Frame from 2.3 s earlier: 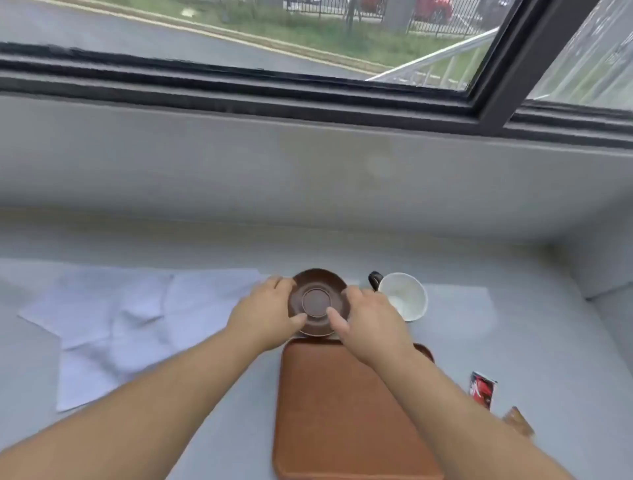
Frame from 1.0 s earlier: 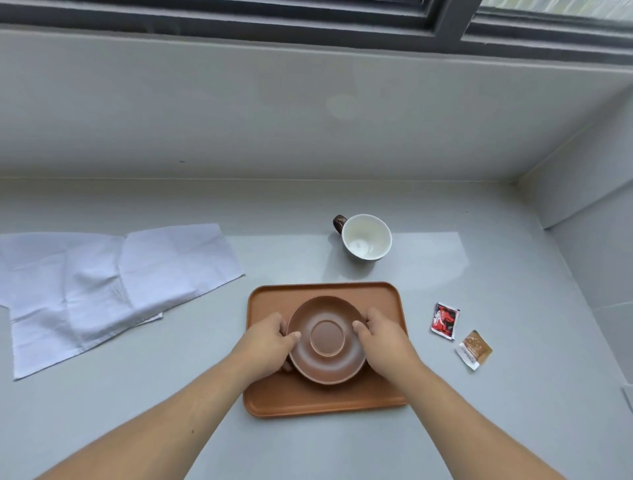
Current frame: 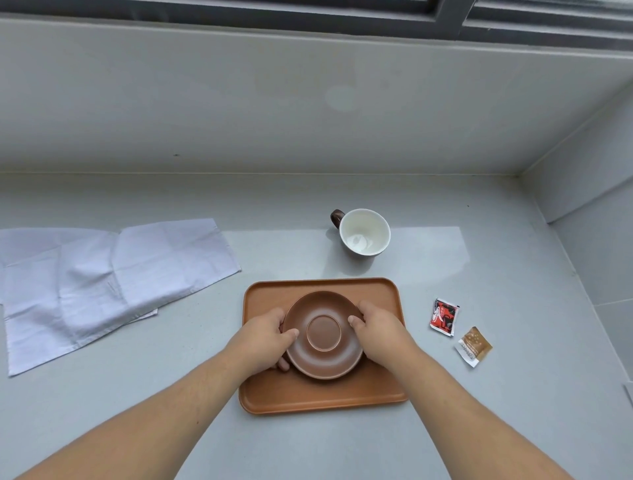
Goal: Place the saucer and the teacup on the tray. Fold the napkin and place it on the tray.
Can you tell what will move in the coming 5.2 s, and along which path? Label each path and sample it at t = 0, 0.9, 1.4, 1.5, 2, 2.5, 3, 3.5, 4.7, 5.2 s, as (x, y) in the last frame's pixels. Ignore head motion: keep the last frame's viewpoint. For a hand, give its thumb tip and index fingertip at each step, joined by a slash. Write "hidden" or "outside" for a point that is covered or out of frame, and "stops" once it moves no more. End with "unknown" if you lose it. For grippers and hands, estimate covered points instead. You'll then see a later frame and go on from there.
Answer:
brown saucer: (323, 335) (324, 334) (324, 334) (324, 334) (324, 334) (320, 347) stops
brown teacup with white inside: (364, 234) (364, 234) (364, 234) (364, 234) (364, 234) (363, 233) (335, 312) (327, 330) (322, 324) (322, 324)
white cloth napkin: (107, 280) (107, 280) (107, 280) (107, 280) (107, 280) (107, 280) (107, 280) (107, 280) (76, 276) (112, 266)
left hand: (294, 330)/(287, 335) (295, 329)/(289, 333) (296, 329)/(291, 332) (296, 329)/(291, 332) (298, 328)/(292, 332) (317, 237)/(313, 220) (293, 307)/(288, 308) (285, 329)/(282, 331) (123, 280)/(120, 267) outside
right hand: (352, 315)/(360, 321) (351, 316)/(358, 322) (351, 315)/(356, 320) (351, 315)/(356, 319) (351, 314)/(358, 321) (378, 244)/(377, 241) (359, 314)/(347, 295) (352, 328)/(345, 306) (146, 251)/(145, 249) (117, 194)/(127, 192)

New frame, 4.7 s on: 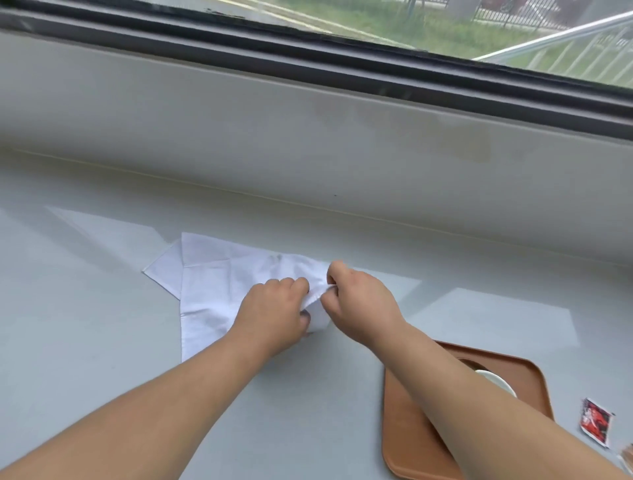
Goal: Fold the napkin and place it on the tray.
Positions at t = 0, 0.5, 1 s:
white cloth napkin: (237, 289) (270, 290) (287, 202)
left hand: (302, 309)/(296, 296) (182, 227)/(192, 227) (103, 72)/(125, 84)
right hand: (336, 291)/(338, 289) (353, 245)/(355, 243) (460, 84)/(457, 89)

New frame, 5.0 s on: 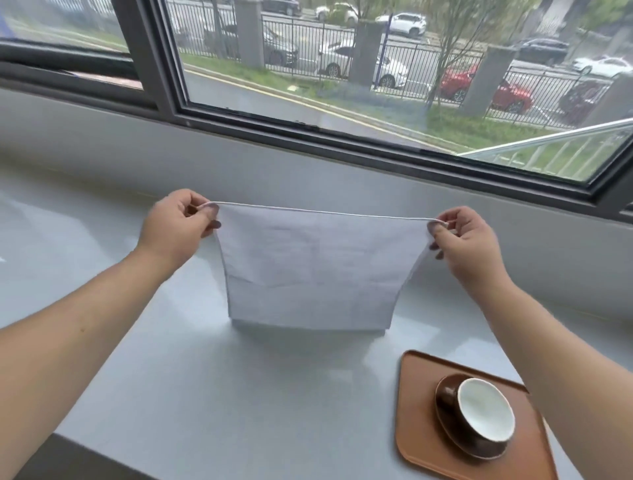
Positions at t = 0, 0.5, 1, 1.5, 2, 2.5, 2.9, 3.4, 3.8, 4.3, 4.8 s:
white cloth napkin: (316, 269) (308, 350) (299, 363) (299, 352) (298, 355) (296, 352) (298, 351) (302, 332) stops
left hand: (211, 207)/(211, 213) (198, 382)/(191, 392) (223, 333)/(214, 344) (231, 307)/(227, 314) (230, 309)/(225, 313) (251, 393)/(248, 370) (236, 399)/(246, 375) (234, 324)/(229, 332) (237, 306)/(225, 317) (235, 312)/(228, 307) (231, 307)/(224, 309)
right hand: (432, 223)/(437, 224) (416, 390)/(420, 392) (384, 347)/(387, 350) (375, 316)/(377, 320) (374, 316)/(378, 318) (362, 405)/(361, 392) (373, 382)/(375, 382) (382, 332)/(376, 329) (373, 313)/(374, 314) (373, 319)/(378, 312) (372, 333)/(385, 327)

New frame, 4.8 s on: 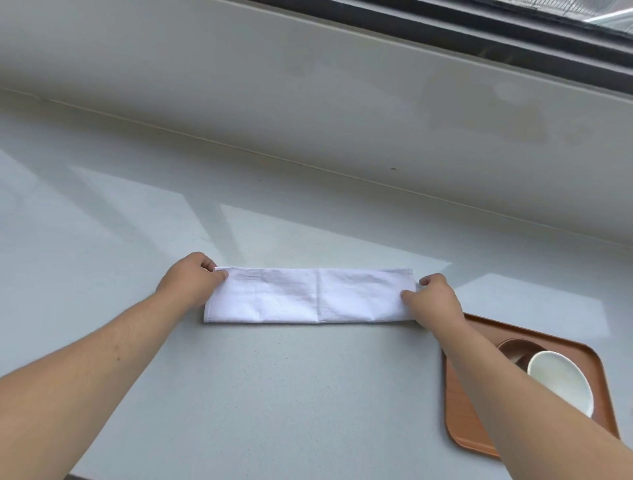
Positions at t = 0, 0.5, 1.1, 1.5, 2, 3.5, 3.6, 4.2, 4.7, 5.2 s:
white cloth napkin: (316, 295) (314, 302) (323, 362) (351, 391) (359, 338) (358, 322) (359, 325) (358, 336) (369, 311) (362, 312)
left hand: (220, 271)/(211, 275) (220, 307)/(213, 311) (252, 428)/(254, 449) outside/(294, 395) (354, 334)/(359, 328) (324, 381)/(332, 341) (322, 384)/(333, 342) (320, 385)/(335, 351) (351, 313)/(341, 313) (346, 294)/(336, 301)
right hand: (409, 294)/(423, 284) (391, 319)/(396, 296) (316, 433)/(298, 418) (358, 441)/(339, 433) (377, 347)/(364, 334) (376, 373)/(375, 367) (372, 374)/(371, 372) (373, 392)/(374, 386) (373, 343)/(382, 348) (385, 309)/(389, 325)

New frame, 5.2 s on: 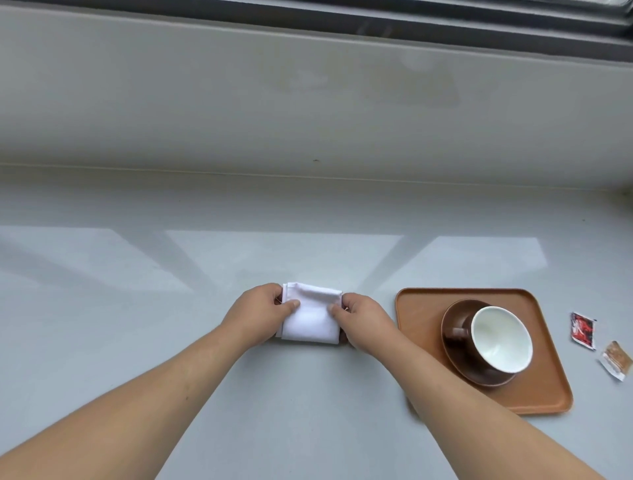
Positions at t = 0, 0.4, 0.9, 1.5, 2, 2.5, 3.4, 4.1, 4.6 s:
white cloth napkin: (312, 315) (311, 318) (305, 321) (340, 330) (403, 358) (421, 368) (427, 370) (433, 379) (432, 380)
left hand: (292, 300)/(283, 310) (292, 306)/(283, 287) (279, 313)/(278, 287) (332, 313)/(320, 316) (392, 368)/(382, 371) (416, 379)/(399, 381) (423, 375)/(404, 374) (431, 385)/(403, 389) (434, 396)/(400, 393)
right hand: (334, 306)/(340, 320) (333, 311)/(343, 313) (323, 309)/(331, 300) (344, 306)/(352, 312) (418, 332)/(419, 329) (434, 334)/(439, 333) (442, 328)/(454, 332) (412, 347)/(440, 343) (414, 347)/(436, 338)

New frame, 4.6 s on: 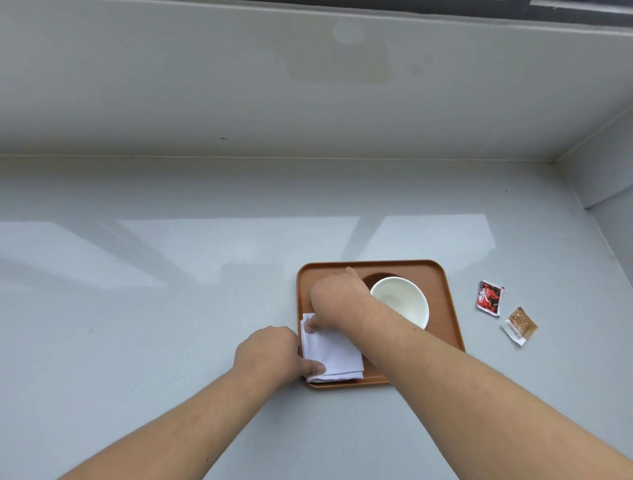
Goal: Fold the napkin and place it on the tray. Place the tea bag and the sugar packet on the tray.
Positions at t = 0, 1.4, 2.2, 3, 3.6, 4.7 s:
red tea bag packet: (490, 298) (497, 297) (465, 269) (413, 264) (410, 270) (410, 274)
brown and white sugar packet: (519, 326) (522, 323) (496, 284) (444, 267) (431, 275) (427, 280)
left hand: (322, 367)/(288, 365) (505, 306)/(493, 277) (469, 269)/(467, 263) (415, 258)/(416, 255) (408, 272)/(399, 258) (410, 277)/(395, 257)
right hand: (308, 320)/(327, 310) (518, 326)/(535, 313) (496, 285)/(494, 274) (458, 264)/(446, 261) (442, 263)/(438, 264) (426, 272)/(451, 276)

